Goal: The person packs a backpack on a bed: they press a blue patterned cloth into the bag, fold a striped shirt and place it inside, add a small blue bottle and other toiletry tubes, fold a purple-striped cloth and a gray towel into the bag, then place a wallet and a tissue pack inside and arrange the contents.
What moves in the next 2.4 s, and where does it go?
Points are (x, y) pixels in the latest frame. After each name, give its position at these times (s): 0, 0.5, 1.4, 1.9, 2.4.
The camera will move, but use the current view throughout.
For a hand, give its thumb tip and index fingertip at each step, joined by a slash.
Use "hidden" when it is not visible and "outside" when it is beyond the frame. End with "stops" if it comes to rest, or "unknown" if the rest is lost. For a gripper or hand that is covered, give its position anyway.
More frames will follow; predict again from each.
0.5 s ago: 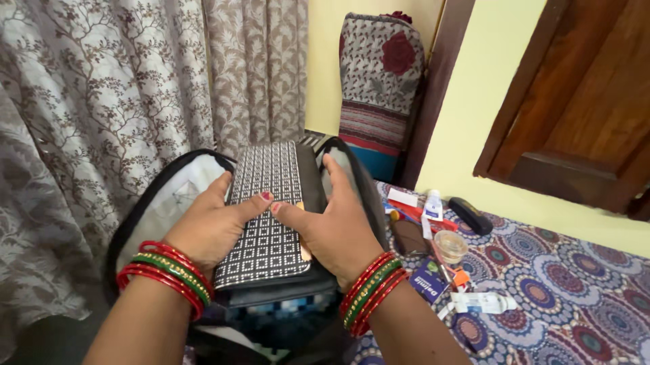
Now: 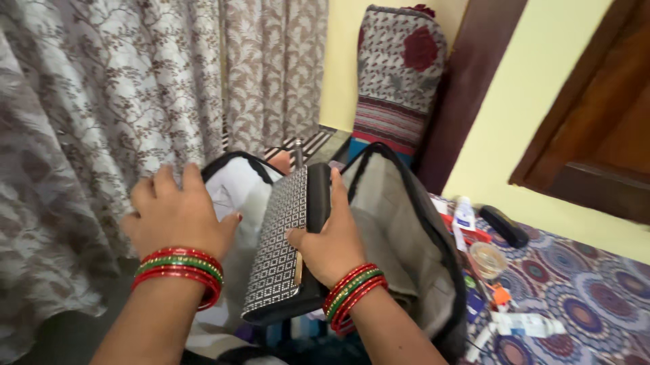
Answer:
black and white patterned wallet: (289, 243) (265, 238) (257, 240) (248, 255) (246, 269)
black backpack with gray lining: (330, 274) (333, 263) (355, 263) (347, 269) (329, 267)
left hand: (235, 219)/(188, 165) (215, 214)/(199, 214) (241, 208)/(227, 199) (224, 216)/(212, 212) (245, 180)/(212, 169)
right hand: (290, 232)/(338, 166) (264, 243)/(309, 179) (256, 277)/(278, 209) (244, 284)/(277, 219) (265, 217)/(333, 165)

